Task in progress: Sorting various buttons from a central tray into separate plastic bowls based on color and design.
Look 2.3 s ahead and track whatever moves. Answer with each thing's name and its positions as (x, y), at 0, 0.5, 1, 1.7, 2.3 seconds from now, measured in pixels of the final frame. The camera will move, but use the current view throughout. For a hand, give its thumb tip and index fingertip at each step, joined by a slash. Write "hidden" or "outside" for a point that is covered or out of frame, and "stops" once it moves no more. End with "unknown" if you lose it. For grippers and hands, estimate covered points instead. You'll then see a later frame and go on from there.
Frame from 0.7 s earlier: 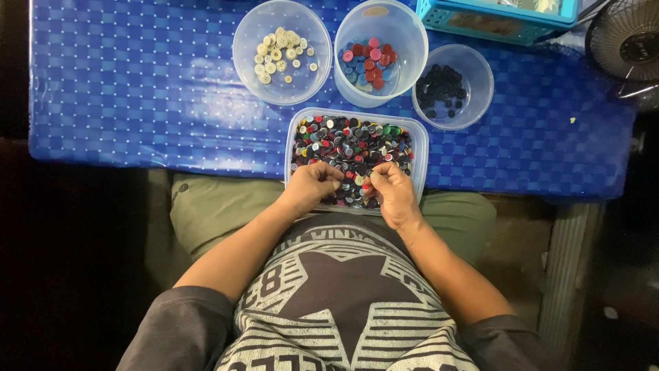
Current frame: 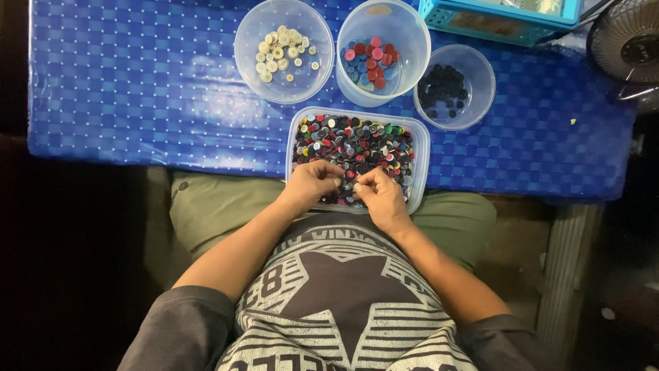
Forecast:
small black button: hidden (351, 180) (348, 185) (432, 113) hidden
left hand: (336, 183)/(341, 172) (340, 182)/(342, 175) (343, 186)/(347, 185) (335, 173)/(341, 167) (334, 174)/(337, 166)
right hand: (355, 185)/(356, 183) (354, 188)/(355, 179) (347, 192)/(351, 186) (424, 135)/(434, 127) (364, 175)/(370, 156)

